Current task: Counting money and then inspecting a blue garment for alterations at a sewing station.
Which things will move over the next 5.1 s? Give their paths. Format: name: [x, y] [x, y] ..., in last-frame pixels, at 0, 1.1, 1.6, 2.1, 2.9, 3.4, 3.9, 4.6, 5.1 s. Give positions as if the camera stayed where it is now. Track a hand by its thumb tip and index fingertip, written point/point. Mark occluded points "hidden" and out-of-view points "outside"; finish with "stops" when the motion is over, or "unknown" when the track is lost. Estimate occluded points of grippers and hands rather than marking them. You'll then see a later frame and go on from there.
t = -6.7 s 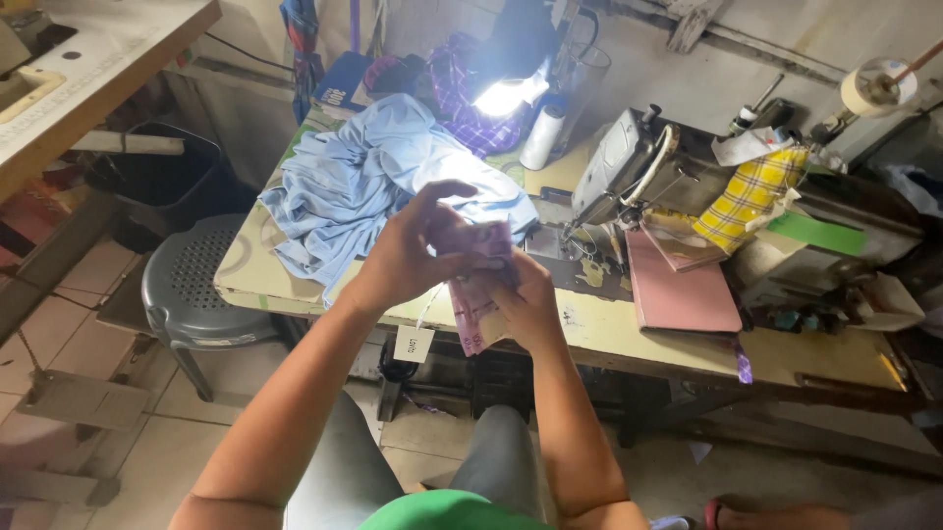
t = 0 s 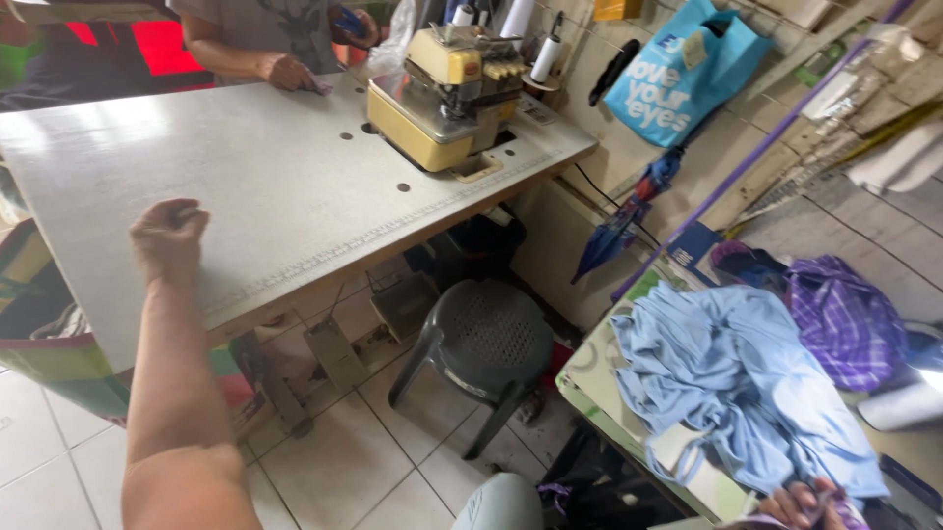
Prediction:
purple banknotes: [846, 515] outside outside outside outside outside outside outside outside
left hand: [208, 210]/[199, 198] [801, 480]/[857, 525] outside outside outside outside outside outside outside
right hand: [831, 486]/[823, 486] outside outside outside outside outside outside outside outside

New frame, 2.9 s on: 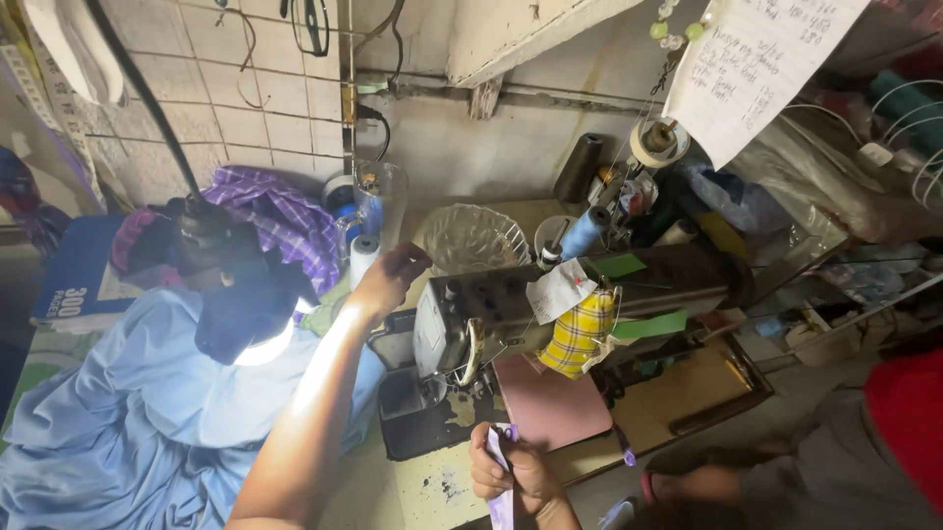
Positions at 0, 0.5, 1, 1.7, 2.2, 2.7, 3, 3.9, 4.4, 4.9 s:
purple banknotes: [500, 474] [500, 456] [497, 499] [478, 521] outside outside outside outside outside outside
left hand: [424, 262]/[427, 265] [457, 238]/[470, 235] [443, 246]/[454, 230] outside/[435, 483] outside outside outside outside outside outside
right hand: [498, 438]/[479, 444] [490, 436]/[480, 434] [501, 447]/[485, 455] [498, 458]/[490, 452] outside outside/[475, 529] outside outside/[496, 506] outside outside

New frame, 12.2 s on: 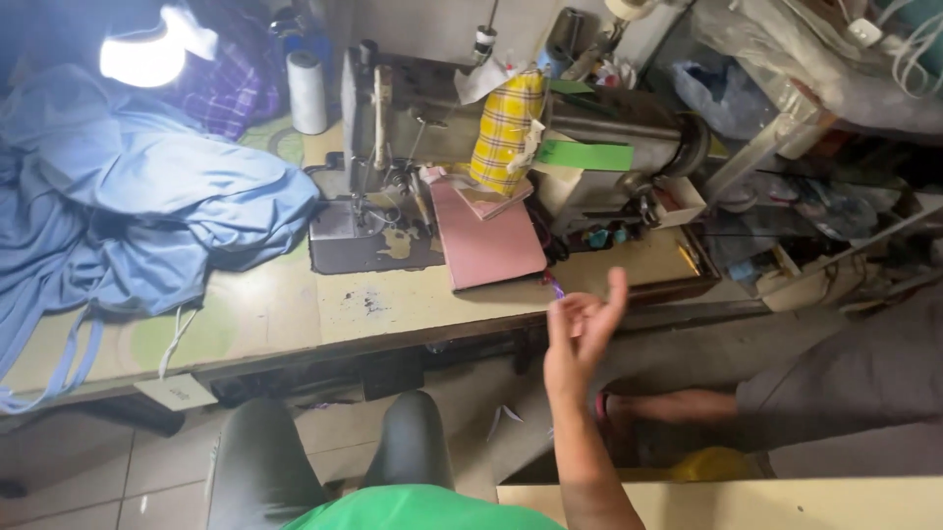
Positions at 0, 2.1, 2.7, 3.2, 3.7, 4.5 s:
light blue garment with tag: [125, 206] [125, 206] [125, 206] [125, 206] [125, 206] [51, 196]
right hand: [546, 306]/[604, 275] [395, 206]/[391, 186] [305, 493]/[307, 491] unknown

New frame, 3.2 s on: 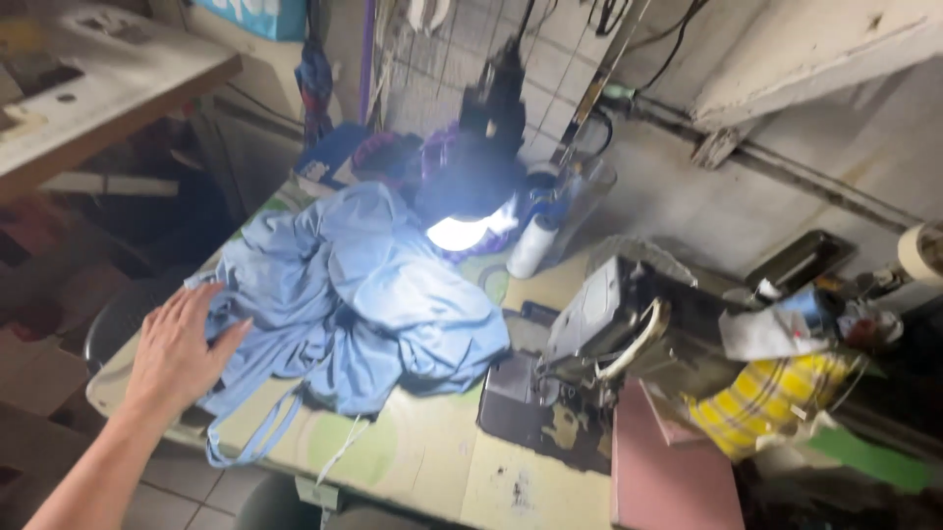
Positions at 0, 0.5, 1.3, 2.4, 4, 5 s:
light blue garment with tag: [346, 302] [346, 302] [321, 282] [339, 274] [357, 312] [372, 317]
left hand: [247, 322]/[221, 284] [249, 320]/[218, 280] [345, 301]/[359, 264] [280, 249]/[290, 216] [274, 226]/[260, 227] [281, 238]/[294, 176]

